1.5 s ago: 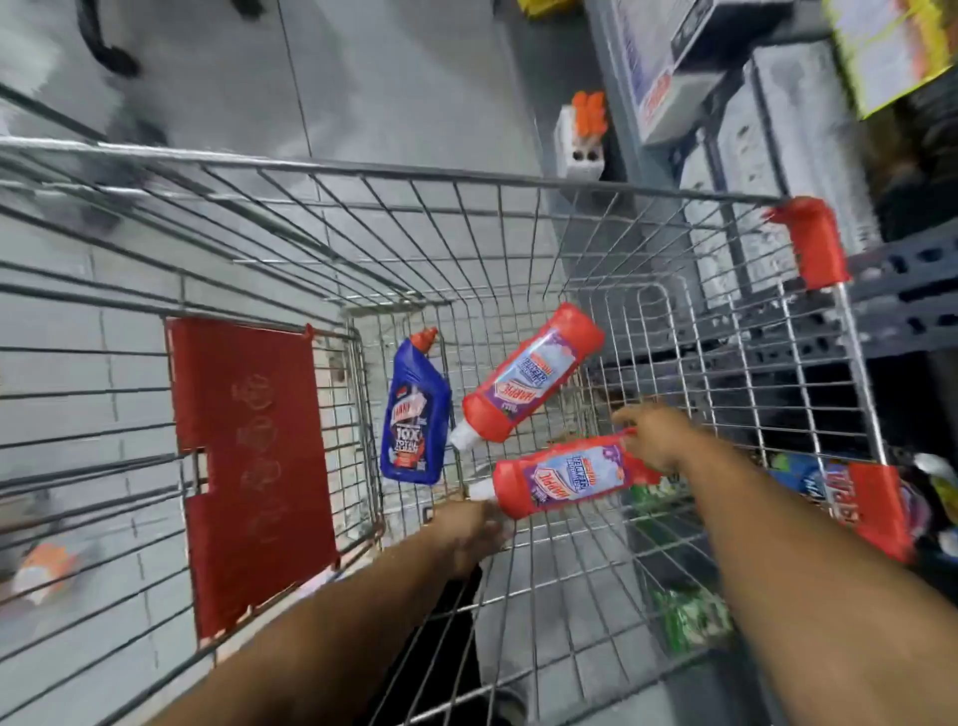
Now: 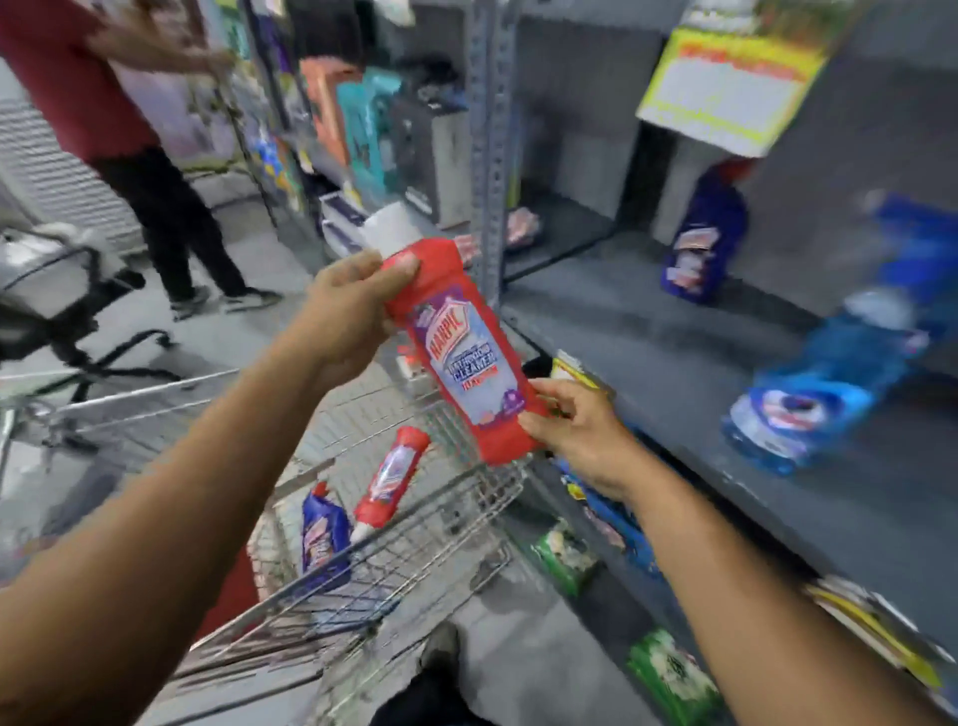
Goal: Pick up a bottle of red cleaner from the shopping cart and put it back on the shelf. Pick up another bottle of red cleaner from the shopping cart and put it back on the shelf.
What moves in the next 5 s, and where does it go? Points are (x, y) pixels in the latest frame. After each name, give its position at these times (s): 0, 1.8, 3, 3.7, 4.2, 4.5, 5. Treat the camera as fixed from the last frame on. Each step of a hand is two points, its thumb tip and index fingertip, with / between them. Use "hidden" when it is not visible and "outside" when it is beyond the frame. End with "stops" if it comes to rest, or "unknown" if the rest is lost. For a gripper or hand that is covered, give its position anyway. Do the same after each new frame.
red Harpic cleaner bottle: (457, 341) hidden hidden hidden hidden hidden outside
red Harpic cleaner bottle: (391, 479) (391, 479) (394, 478) (388, 484) (394, 454) (384, 396) (761, 409)
left hand: (416, 269)/(424, 270) (336, 455)/(345, 462) (372, 511)/(392, 526) (369, 528)/(390, 526) (350, 458)/(365, 465) (342, 357)/(351, 364) (729, 327)/(747, 320)
right hand: (520, 423)/(516, 393) (648, 582)/(637, 559) (406, 440)/(413, 432) (413, 453)/(412, 433) (453, 477)/(447, 455) (426, 475)/(433, 428) (678, 521)/(705, 445)

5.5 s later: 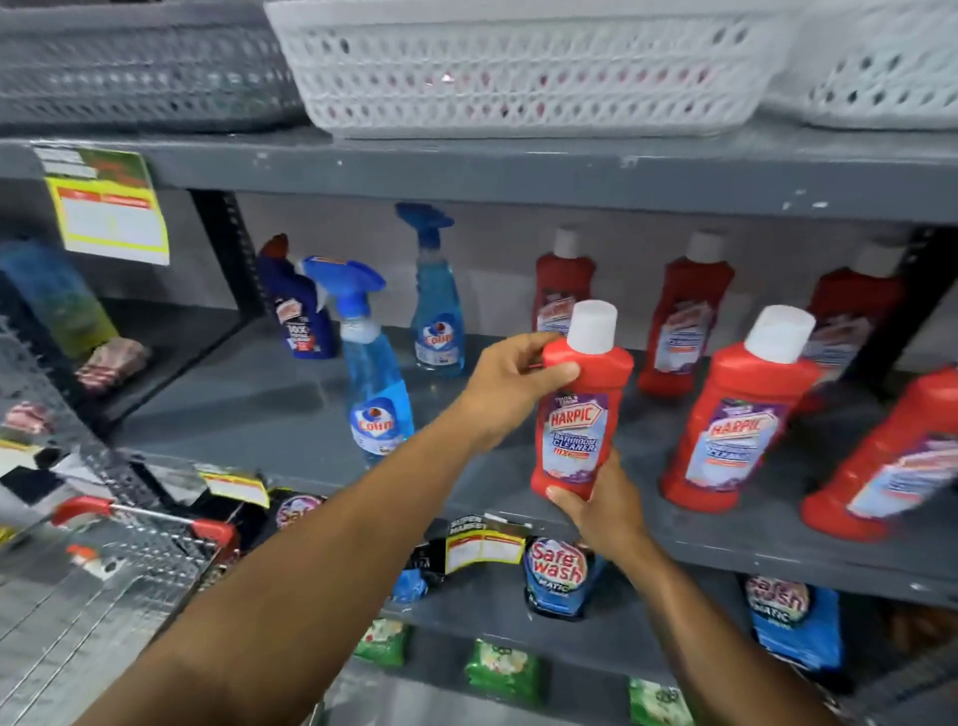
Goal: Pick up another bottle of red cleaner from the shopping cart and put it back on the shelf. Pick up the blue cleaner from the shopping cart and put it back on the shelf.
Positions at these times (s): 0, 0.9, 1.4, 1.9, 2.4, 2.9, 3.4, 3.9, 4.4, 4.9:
red Harpic cleaner bottle: (579, 407) hidden hidden hidden hidden hidden (533, 471) stops
dark blue Harpic bottle: outside outside outside outside outside outside (179, 436) (247, 381) (234, 385) (231, 383)
left hand: (570, 374)/(566, 348) outside outside outside outside outside (191, 519)/(186, 475) (245, 440)/(247, 413) (188, 456)/(219, 402) (191, 458)/(217, 402)
right hand: (544, 492)/(576, 444) (123, 611)/(124, 601) outside outside outside outside (159, 415)/(143, 378) (226, 367)/(242, 335) (239, 460)/(268, 401) (238, 456)/(272, 398)

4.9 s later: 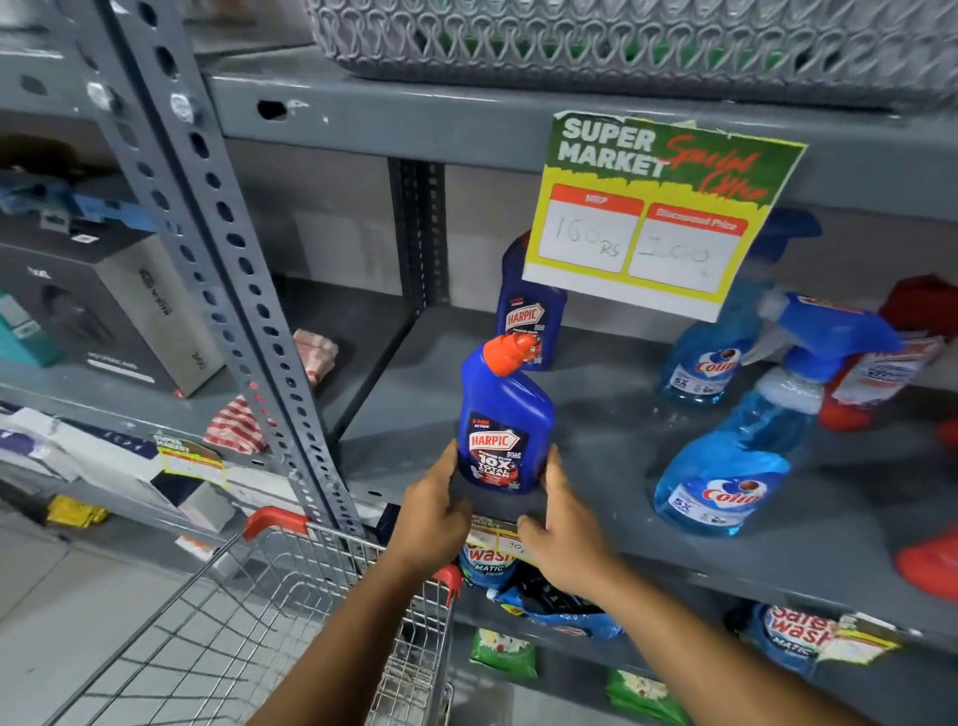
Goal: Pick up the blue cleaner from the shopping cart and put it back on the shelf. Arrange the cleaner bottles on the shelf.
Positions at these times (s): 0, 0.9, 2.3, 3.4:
light blue Colin spray bottle: (744, 449) (740, 460) (714, 450) (714, 450)
left hand: (456, 508)/(471, 435) (676, 554)/(691, 467) outside outside
right hand: (521, 512)/(546, 438) (724, 558)/(729, 487) outside outside

